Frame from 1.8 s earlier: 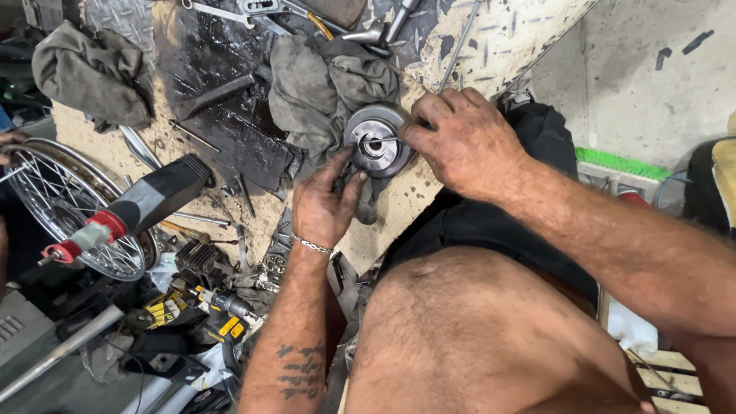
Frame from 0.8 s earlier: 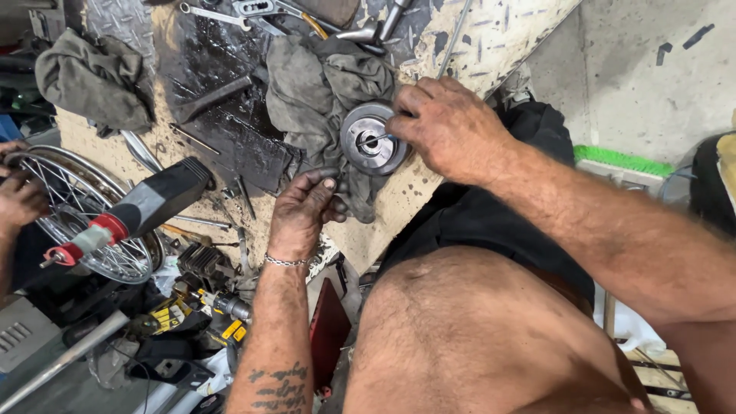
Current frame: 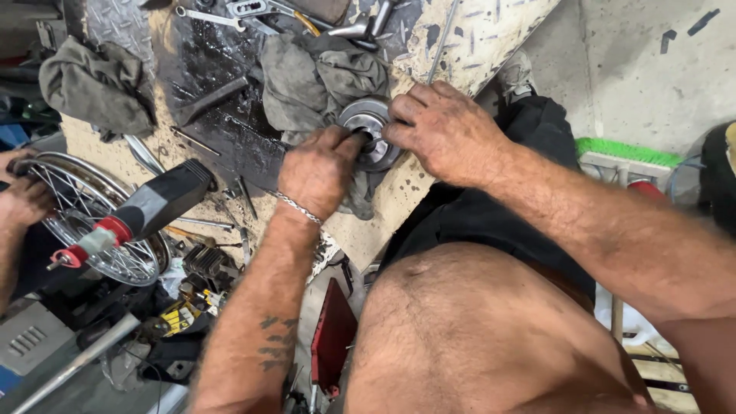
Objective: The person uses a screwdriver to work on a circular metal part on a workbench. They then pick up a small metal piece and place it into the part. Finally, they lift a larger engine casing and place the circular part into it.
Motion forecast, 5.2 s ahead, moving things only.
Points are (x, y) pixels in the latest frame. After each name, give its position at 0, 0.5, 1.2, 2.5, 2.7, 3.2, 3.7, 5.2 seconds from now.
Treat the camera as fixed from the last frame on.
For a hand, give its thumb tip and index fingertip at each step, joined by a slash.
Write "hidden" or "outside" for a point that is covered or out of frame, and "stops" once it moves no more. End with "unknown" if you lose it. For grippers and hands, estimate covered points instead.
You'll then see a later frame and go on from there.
small blue-handled screwdriver: hidden hidden (397, 130) (388, 136) (385, 137) (384, 138) (396, 139) (499, 50)
left hand: (353, 149)/(359, 143) (350, 147)/(349, 143) (333, 150)/(342, 145) (338, 165)/(320, 143) (352, 166)/(334, 134) (344, 165)/(326, 135) (340, 165)/(325, 139) (340, 160)/(334, 170)
right hand: (402, 139)/(395, 134) (408, 145)/(384, 134) (425, 123)/(409, 120) (403, 142)/(405, 129) (396, 139)/(396, 134) (398, 143)/(401, 136) (405, 142)/(418, 138) (505, 68)/(494, 44)

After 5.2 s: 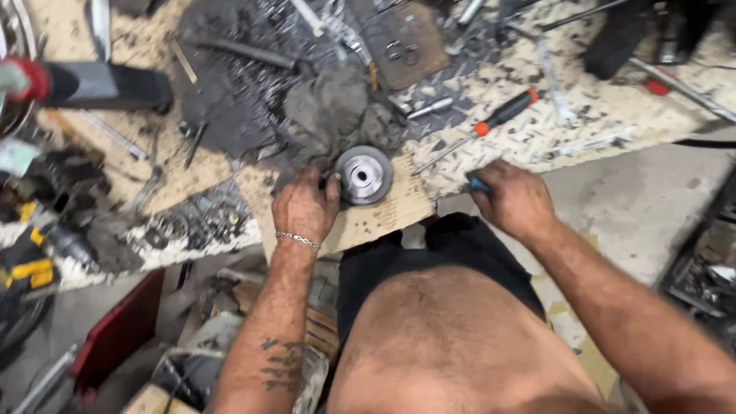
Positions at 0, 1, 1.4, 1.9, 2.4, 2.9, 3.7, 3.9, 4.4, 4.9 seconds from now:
round metal clutch hub: (363, 175) (364, 172) (361, 182) (361, 182) (361, 182) (361, 182) (354, 182) (354, 181) (338, 176) (334, 180)
small blue-handled screwdriver: (474, 183) (455, 168) (471, 190) (405, 206) (396, 211) (443, 198) (381, 179) (382, 178) (328, 127) (297, 145)
left hand: (336, 176)/(321, 179) (389, 195)/(342, 153) (354, 196)/(386, 167) (360, 226)/(354, 214) (363, 257)/(364, 248) (365, 216)/(345, 156) (343, 175)/(328, 183) (341, 167)/(330, 180) (336, 189)/(337, 225) (315, 184)/(337, 180)
right hand: (471, 194)/(473, 177) (456, 180)/(453, 163) (468, 200)/(467, 185) (401, 217)/(399, 200) (393, 228)/(391, 204) (439, 212)/(445, 199) (372, 191)/(385, 172) (369, 190)/(385, 170) (325, 156)/(330, 144) (297, 167)/(308, 154)

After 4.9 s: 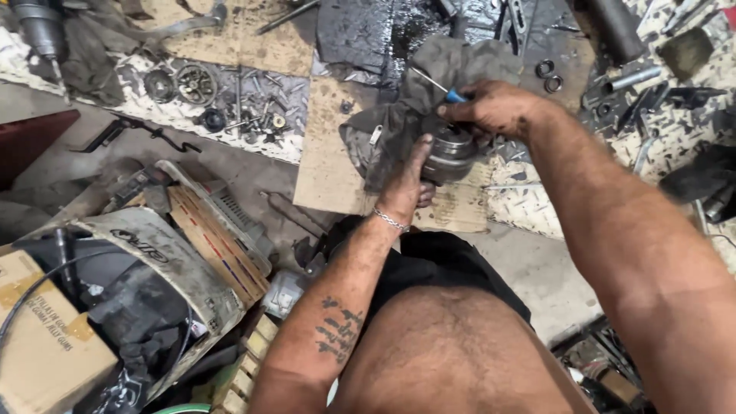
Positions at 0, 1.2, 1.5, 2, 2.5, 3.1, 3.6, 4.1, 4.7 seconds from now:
round metal clutch hub: (446, 149) (451, 165) stops
small blue-handled screwdriver: (449, 93) (480, 191) (484, 189) (477, 188) (475, 188) (488, 203) (482, 197) (480, 188) (484, 191)
left hand: (428, 141)/(439, 151) (369, 199)/(365, 195) (362, 195)/(363, 191) (373, 191)/(377, 182) (458, 149)/(463, 138) (420, 120)/(423, 130) (412, 148)/(404, 155) (400, 146)/(397, 154) (392, 141)/(390, 149)
right hand: (441, 116)/(442, 109) (477, 206)/(481, 186) (481, 195)/(482, 183) (481, 197)/(477, 188) (476, 197)/(474, 187) (488, 211)/(488, 200) (485, 205)/(482, 196) (481, 200)/(480, 195) (487, 203)/(480, 194)

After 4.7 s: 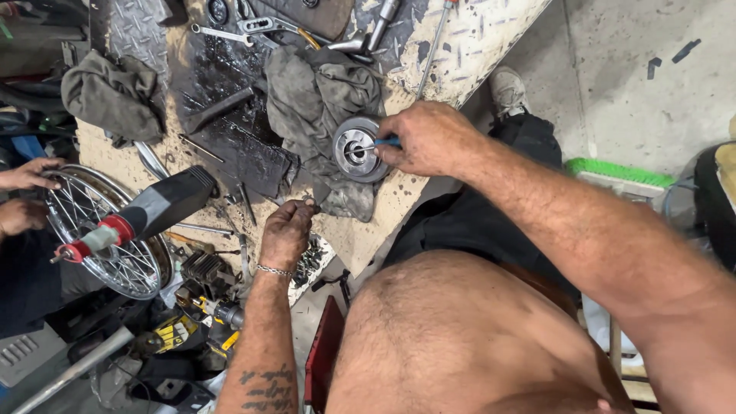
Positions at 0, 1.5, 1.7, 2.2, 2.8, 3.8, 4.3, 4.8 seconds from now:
round metal clutch hub: (362, 148) (362, 148) (362, 148) (362, 148) (362, 148) (351, 163) (360, 114) (306, 120)
small blue-handled screwdriver: (381, 143) (378, 178) (372, 182) (326, 226) (339, 223) (409, 107) stops
left hand: (310, 207)/(313, 213) (341, 179)/(333, 160) (327, 188)/(328, 181) (308, 274)/(296, 263) (281, 309)/(273, 294) (294, 274)/(288, 266) (312, 259)/(312, 255) (340, 230)/(342, 226)
right hand: (383, 153)/(384, 146) (379, 189)/(377, 169) (379, 185)/(373, 160) (336, 241)/(347, 239) (352, 238)/(359, 233) (369, 206)/(320, 159) (354, 122)/(340, 83) (331, 143)/(296, 90)

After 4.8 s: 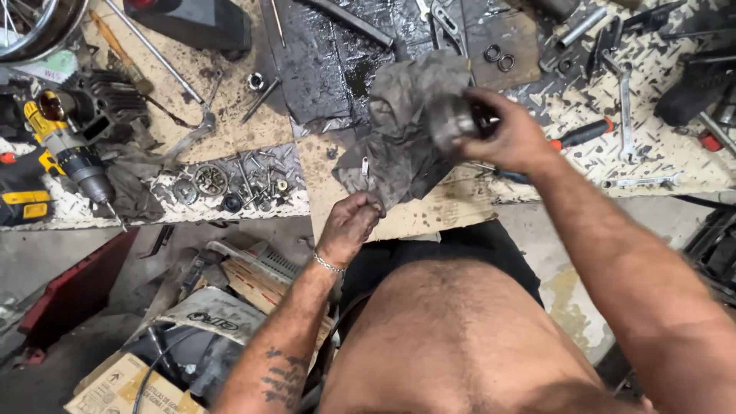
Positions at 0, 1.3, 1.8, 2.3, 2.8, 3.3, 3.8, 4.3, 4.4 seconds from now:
round metal clutch hub: (455, 124) (428, 153) stops
small metal cap piece: hidden hidden hidden (420, 220) (425, 238) (418, 256) (409, 268) stops
left hand: (377, 209)/(381, 207) (355, 228)/(356, 225) (353, 225)/(356, 222) (377, 251)/(373, 243) (391, 275)/(390, 271) (390, 285)/(385, 272) (387, 286)/(380, 268) (394, 287)/(388, 269) (390, 288)/(390, 267)
right hand: (460, 156)/(469, 101) (432, 178)/(442, 177) (434, 185)/(446, 181) (426, 228)/(424, 211) (438, 237)/(434, 221) (425, 262)/(418, 251) (415, 269)/(409, 266) (414, 274)/(414, 269) (417, 275)/(415, 270)

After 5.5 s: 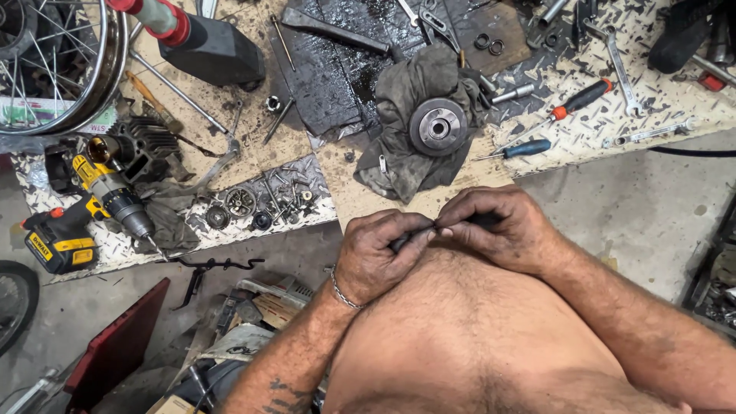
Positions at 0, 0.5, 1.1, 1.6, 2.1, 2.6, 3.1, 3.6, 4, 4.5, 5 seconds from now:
small metal cap piece: (438, 225) (437, 233) (446, 244) (436, 234) (444, 233) (445, 238) (441, 233) (447, 232) (447, 232) (442, 231) (439, 226)
left hand: (429, 234)/(431, 224) (429, 237)/(435, 233) (436, 252)/(429, 254) (431, 243)/(432, 234) (430, 241)/(434, 237) (434, 249)/(439, 245) (428, 242)/(431, 230) (438, 240)/(442, 226) (436, 241)/(445, 232) (428, 241)/(436, 236) (428, 227)/(431, 227)
right hand: (445, 232)/(443, 228) (443, 238)/(443, 237) (445, 254)/(464, 235) (438, 238)/(436, 229) (447, 242)/(445, 234) (449, 247)/(444, 240) (447, 242)/(446, 236) (448, 237)/(448, 232) (450, 239)/(449, 233) (444, 236)/(444, 232) (436, 232)/(435, 222)

